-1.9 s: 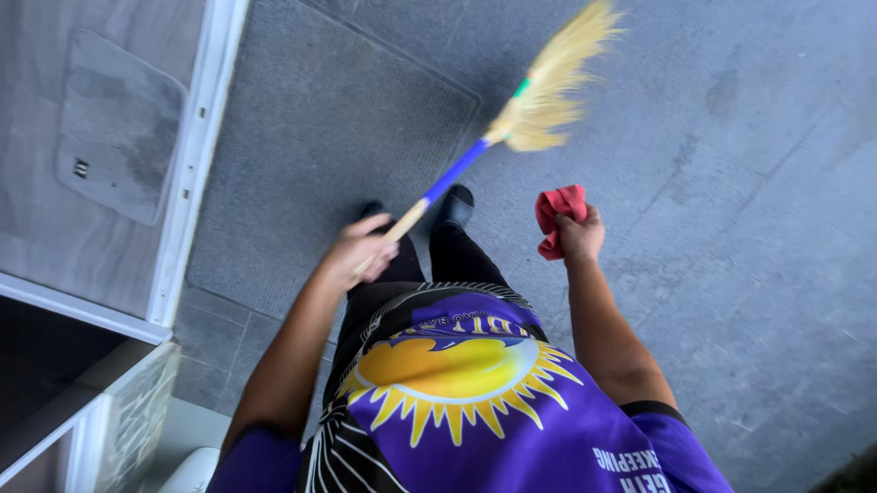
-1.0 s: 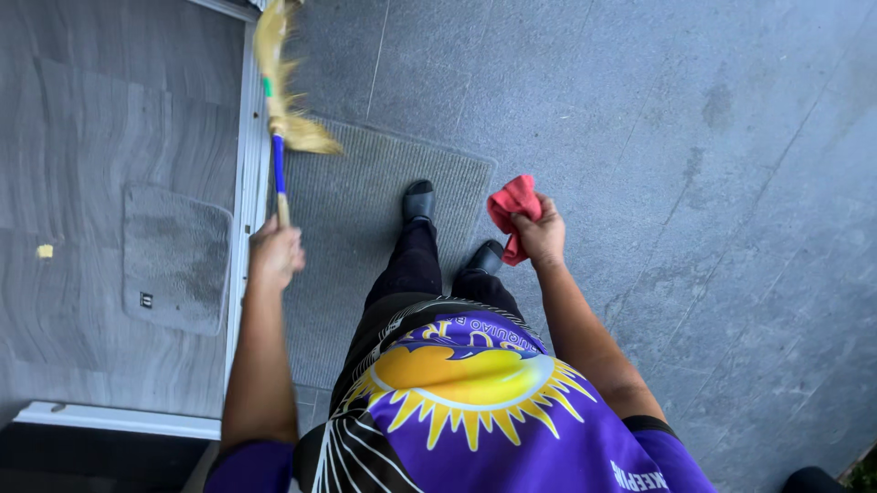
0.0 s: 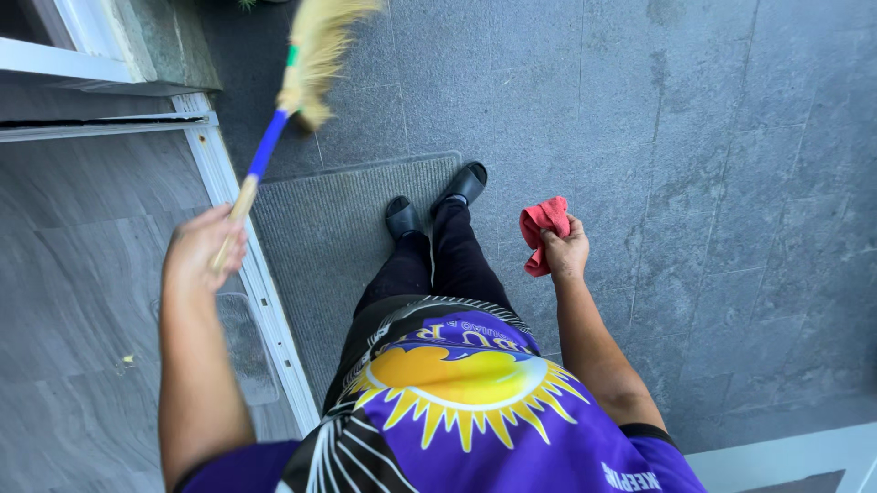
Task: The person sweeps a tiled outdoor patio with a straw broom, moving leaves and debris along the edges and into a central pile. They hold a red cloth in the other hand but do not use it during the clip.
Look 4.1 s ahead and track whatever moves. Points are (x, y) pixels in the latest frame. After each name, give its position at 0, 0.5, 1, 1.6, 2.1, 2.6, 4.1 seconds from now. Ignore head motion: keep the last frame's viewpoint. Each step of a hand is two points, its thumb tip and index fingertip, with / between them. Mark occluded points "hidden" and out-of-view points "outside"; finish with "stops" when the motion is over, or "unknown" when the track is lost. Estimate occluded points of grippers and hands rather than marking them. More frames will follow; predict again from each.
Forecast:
straw broom with blue handle: (285, 108) (387, 65) (419, 127) (423, 71) outside outside (592, 139)
red cloth: (543, 230) (532, 204) (565, 190) (599, 178) (579, 187) (529, 114) (551, 259)
left hand: (236, 226)/(235, 207) (387, 133)/(383, 132) (414, 203)/(409, 204) (385, 167)/(387, 169) outside outside (518, 115)/(524, 100)
right hand: (544, 230)/(558, 214) (535, 205)/(545, 188) (567, 189)/(579, 174) (602, 178)/(614, 164) (582, 188)/(597, 181) (531, 112)/(551, 109) (554, 259)/(567, 264)

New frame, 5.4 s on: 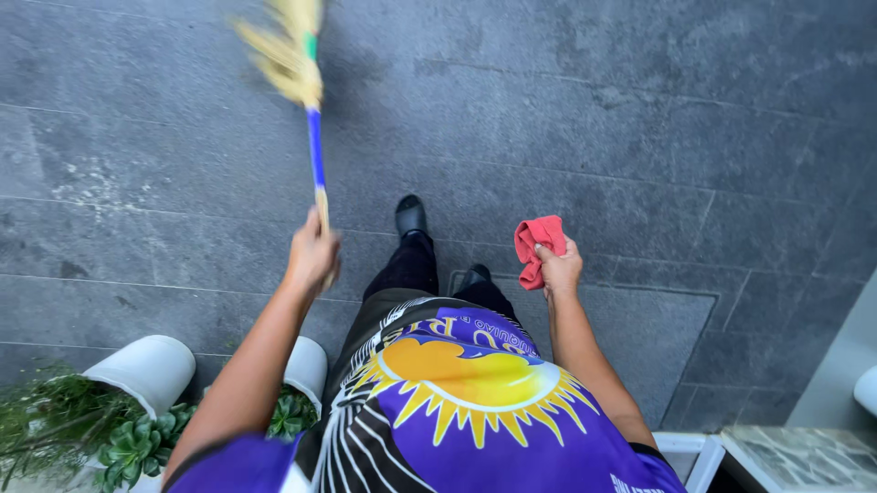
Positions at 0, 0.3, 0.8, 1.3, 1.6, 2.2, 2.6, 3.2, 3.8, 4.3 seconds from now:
straw broom with blue handle: (312, 104) (333, 178) (317, 31) outside outside outside outside outside outside outside
red cloth: (537, 245) (531, 196) (536, 131) (602, 21) (562, 59) outside outside outside outside outside
left hand: (334, 233)/(332, 211) (303, 229)/(303, 218) (314, 188)/(304, 156) outside (396, 39)/(395, 34) outside outside outside outside outside
right hand: (538, 244)/(552, 230) (531, 196)/(547, 178) (536, 130)/(550, 112) (602, 20)/outside (563, 55)/(577, 40) outside outside outside outside outside

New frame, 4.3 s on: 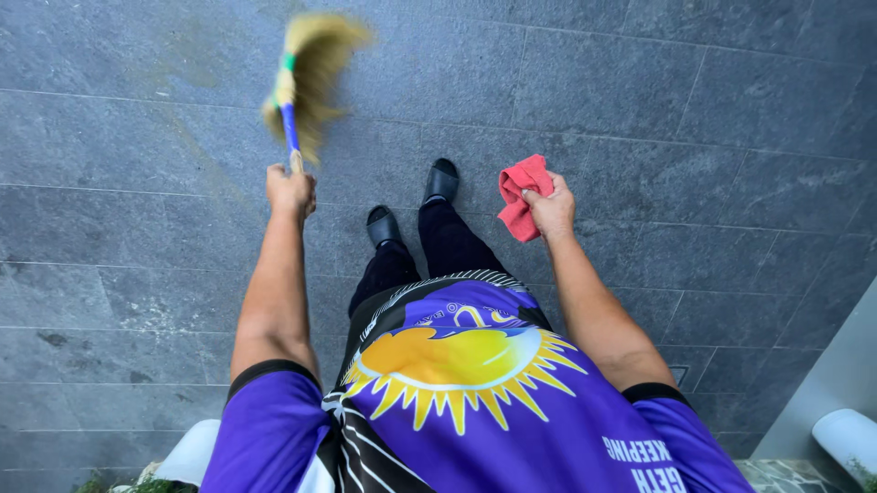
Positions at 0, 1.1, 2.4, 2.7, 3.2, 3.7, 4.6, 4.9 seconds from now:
straw broom with blue handle: (285, 99) outside outside outside outside outside outside outside
red cloth: (522, 192) (454, 123) (472, 23) (510, 29) (543, 16) (521, 13) outside outside
left hand: (307, 173)/(293, 168) (172, 17)/(173, 13) (264, 18)/(250, 2) outside outside outside outside outside
right hand: (526, 193)/(539, 176) (455, 118)/(472, 100) (473, 17)/outside (513, 21)/(528, 6) (548, 11)/outside (525, 4)/outside outside outside

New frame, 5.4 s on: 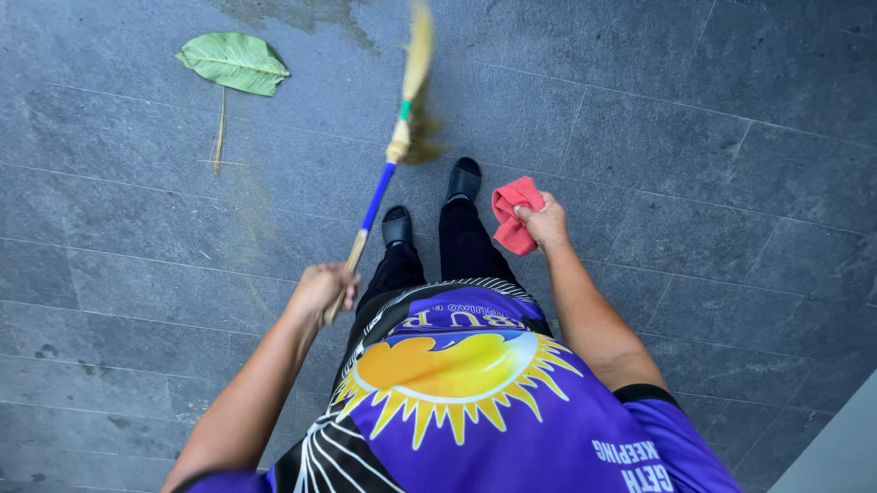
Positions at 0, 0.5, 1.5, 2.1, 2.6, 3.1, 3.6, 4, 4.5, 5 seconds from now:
straw broom with blue handle: (395, 156) (312, 33) outside outside outside outside outside outside outside outside
red cloth: (515, 212) (566, 197) (456, 128) (435, 75) (433, 48) outside outside outside outside outside
large green leaf: (233, 63) (233, 63) (233, 63) outside outside stops
left hand: (353, 273)/(357, 277) (377, 142)/(380, 147) (232, 85)/(227, 68) (191, 57)/(175, 50) (216, 95)/(214, 82) outside outside outside outside outside
right hand: (516, 208)/(526, 192) (568, 187)/(576, 177) (457, 119)/(470, 109) (434, 63)/(447, 53) (429, 32)/(442, 24) outside outside outside outside outside

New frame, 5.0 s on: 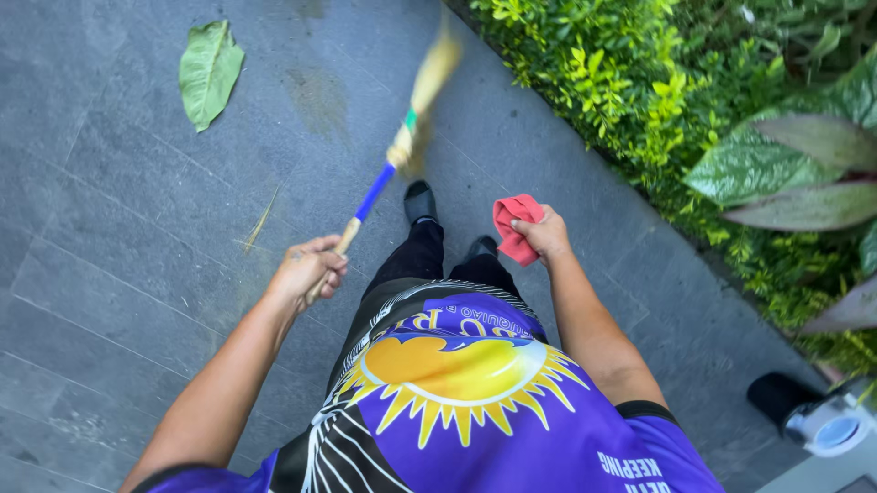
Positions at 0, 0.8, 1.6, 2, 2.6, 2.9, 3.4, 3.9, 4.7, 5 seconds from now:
straw broom with blue handle: (396, 159) (335, 213) outside outside outside (251, 117) (248, 161) (389, 372) (391, 275) (484, 242)
red cloth: (517, 226) (454, 131) outside outside outside outside (352, 69) (345, 174) (347, 64) (359, 16)
left hand: (341, 261)/(343, 237) (309, 287)/(311, 266) (274, 128)/(259, 82) outside (303, 75)/(275, 56) (346, 224)/(318, 220) (338, 192)/(333, 193) (458, 348)/(454, 353) (501, 261)/(489, 275) (494, 206)/(499, 212)
right hand: (513, 222)/(524, 210) (449, 128)/(454, 111) outside outside outside outside (340, 74)/(334, 61) (341, 174)/(330, 168) (338, 66)/(330, 63) (347, 17)/(343, 14)

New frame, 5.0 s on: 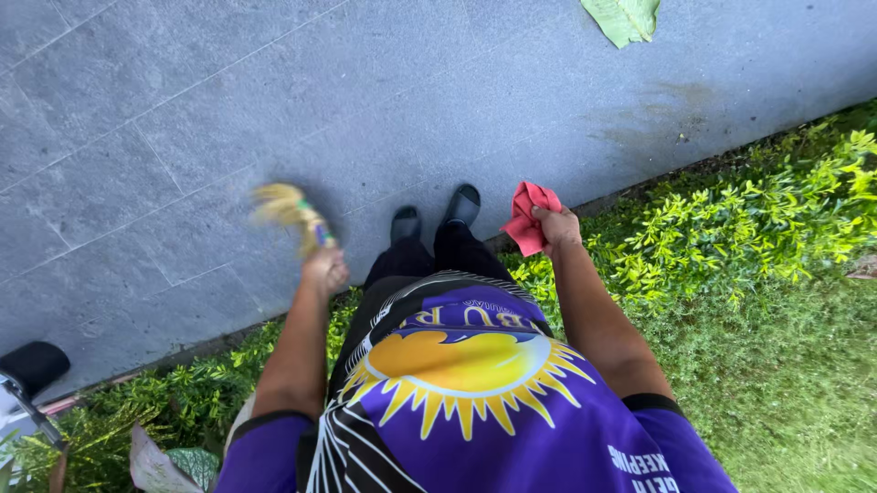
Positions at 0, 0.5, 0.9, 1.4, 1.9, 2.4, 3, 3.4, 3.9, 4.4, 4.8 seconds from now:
straw broom with blue handle: (312, 225) (356, 161) (187, 173) (249, 64) (100, 52) outside outside outside outside outside outside
red cloth: (530, 215) (504, 191) (419, 163) (347, 118) (377, 50) outside outside outside outside outside outside
left hand: (342, 246)/(336, 249) (310, 287)/(299, 261) (227, 202)/(218, 205) (183, 194)/(196, 173) (152, 88)/(146, 92) outside outside outside outside outside outside
right hand: (534, 209)/(539, 202) (503, 188)/(510, 174) (408, 160)/(422, 147) (336, 115)/(355, 98) (367, 47)/(382, 34) outside outside outside outside outside outside

